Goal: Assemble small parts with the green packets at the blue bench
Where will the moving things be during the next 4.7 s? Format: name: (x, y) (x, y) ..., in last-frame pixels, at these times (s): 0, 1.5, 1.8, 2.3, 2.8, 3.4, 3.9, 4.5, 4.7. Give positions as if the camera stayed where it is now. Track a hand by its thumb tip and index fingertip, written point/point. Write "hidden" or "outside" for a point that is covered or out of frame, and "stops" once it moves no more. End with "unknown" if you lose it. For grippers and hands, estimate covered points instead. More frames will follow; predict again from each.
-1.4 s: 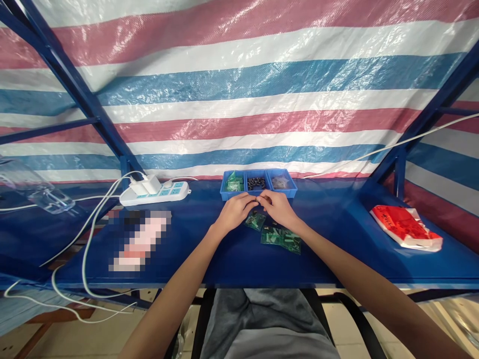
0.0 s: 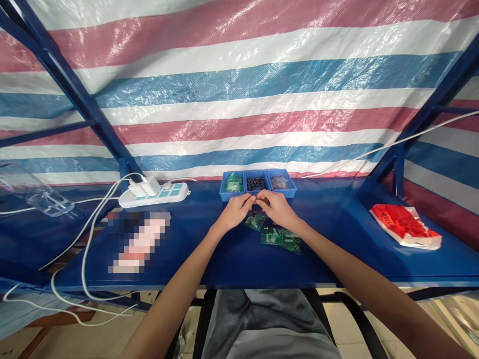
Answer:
left hand: (255, 197)/(252, 209) (257, 215)/(255, 210) (254, 213)/(254, 215) (254, 209)/(255, 211) (251, 210)/(253, 211) (248, 209)/(250, 210) (251, 210)/(252, 210) stops
right hand: (257, 201)/(258, 205) (260, 212)/(259, 216) (259, 214)/(258, 217) (258, 211)/(257, 213) (258, 211)/(257, 213) (261, 207)/(258, 208) (260, 207)/(256, 205) stops

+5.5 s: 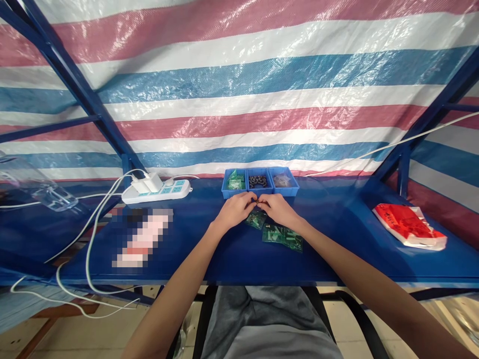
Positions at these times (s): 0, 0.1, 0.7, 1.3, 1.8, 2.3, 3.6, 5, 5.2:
left hand: (254, 203)/(257, 202) (254, 203)/(257, 203) (255, 204)/(254, 207) (257, 202)/(254, 208) (255, 199)/(256, 201) (252, 203)/(255, 205) (254, 200)/(253, 206) (257, 206)/(255, 205) (260, 213)/(255, 212)
right hand: (259, 204)/(259, 208) (259, 204)/(259, 208) (257, 201)/(257, 205) (260, 202)/(258, 203) (257, 203)/(259, 209) (257, 201)/(260, 208) (258, 202)/(260, 208) (265, 183)/(262, 179) (264, 198)/(261, 200)

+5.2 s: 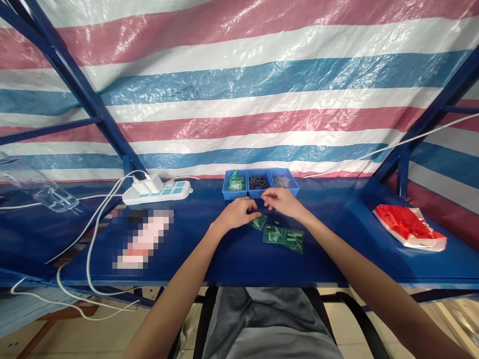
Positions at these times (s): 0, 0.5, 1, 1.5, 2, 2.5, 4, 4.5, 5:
small green circuit board packet: (258, 221) (259, 218) (256, 213) (256, 203) (257, 200) (258, 200) (260, 195) (256, 199) (256, 199)
left hand: (260, 214)/(255, 213) (258, 212)/(255, 214) (257, 209)/(253, 208) (253, 198)/(254, 195) (254, 200)/(251, 202) (258, 201)/(252, 206) (256, 210)/(257, 192) (255, 200)/(253, 199) (261, 207)/(258, 193)
right hand: (264, 199)/(262, 201) (255, 224)/(264, 217) (258, 219)/(260, 211) (257, 205)/(266, 206) (260, 201)/(262, 202) (258, 205)/(260, 206) (261, 200)/(263, 197) (258, 194)/(259, 199) (258, 199)/(260, 202)

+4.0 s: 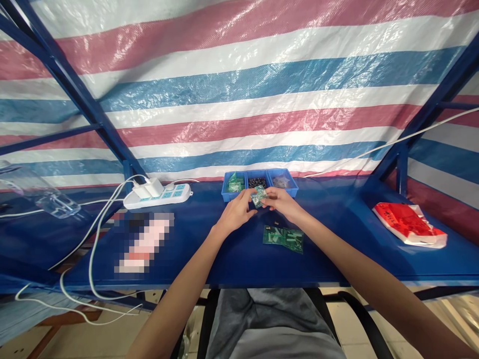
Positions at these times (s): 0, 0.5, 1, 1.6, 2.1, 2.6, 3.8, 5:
small green circuit board packet: (259, 196) (256, 200) (255, 200) (255, 199) (258, 204) (260, 199) (238, 182) hidden
tiny black component: hidden hidden hidden hidden hidden hidden (276, 221) (259, 201)
left hand: (256, 211)/(257, 194) (255, 201)/(252, 200) (260, 208)/(257, 194) (250, 205)/(259, 194) (256, 201)/(256, 194) (259, 201)/(256, 199) (237, 187)/(242, 184) (257, 204)/(257, 203)
right hand: (260, 201)/(262, 198) (257, 195)/(258, 200) (258, 200)/(260, 203) (257, 195)/(262, 204) (258, 195)/(260, 200) (264, 191)/(263, 194) (277, 225)/(276, 224) (267, 199)/(258, 201)

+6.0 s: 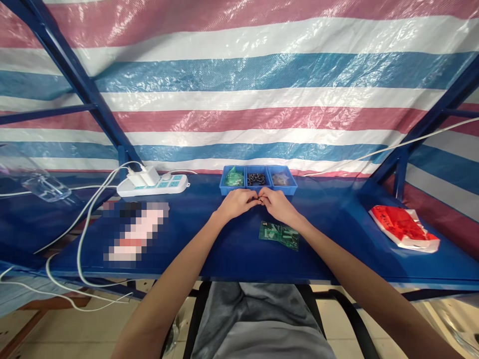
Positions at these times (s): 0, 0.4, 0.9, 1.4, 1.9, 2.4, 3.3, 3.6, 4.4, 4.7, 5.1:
left hand: (260, 202)/(257, 201) (259, 197)/(257, 198) (259, 197)/(258, 196) (257, 194)/(257, 201) (258, 198)/(258, 196) (257, 194)/(257, 198) (256, 195)/(260, 192) (257, 197)/(259, 194) (258, 191)/(259, 195) (252, 189)/(254, 186) (251, 189)/(253, 186)
right hand: (263, 198)/(259, 200) (262, 199)/(261, 202) (260, 197)/(261, 203) (263, 197)/(257, 197) (260, 197)/(260, 199) (263, 195)/(260, 200) (260, 195)/(261, 198) (260, 193)/(263, 202) (259, 196)/(261, 201) (264, 179)/(261, 183) (264, 201)/(263, 202)

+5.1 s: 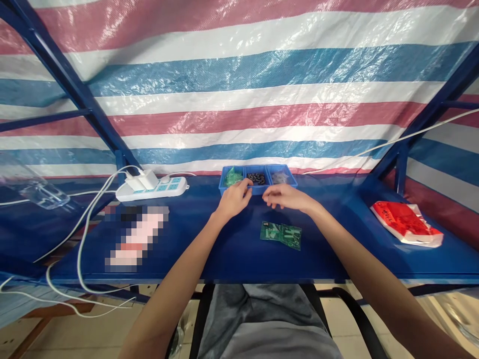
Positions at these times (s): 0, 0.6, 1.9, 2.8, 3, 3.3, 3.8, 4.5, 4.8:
left hand: (251, 190)/(253, 186) (256, 201)/(257, 201) (257, 197)/(258, 199) (259, 197)/(257, 202) (260, 196)/(256, 204) (258, 193)/(258, 196) (259, 196)/(259, 193) (258, 192)/(257, 198) (257, 193)/(260, 193)
right hand: (264, 201)/(263, 202) (261, 213)/(263, 216) (261, 199)/(261, 201) (263, 194)/(257, 196) (261, 197)/(259, 199) (259, 197)/(261, 199) (260, 195)/(260, 199) (258, 197)/(260, 204) (261, 194)/(260, 201)

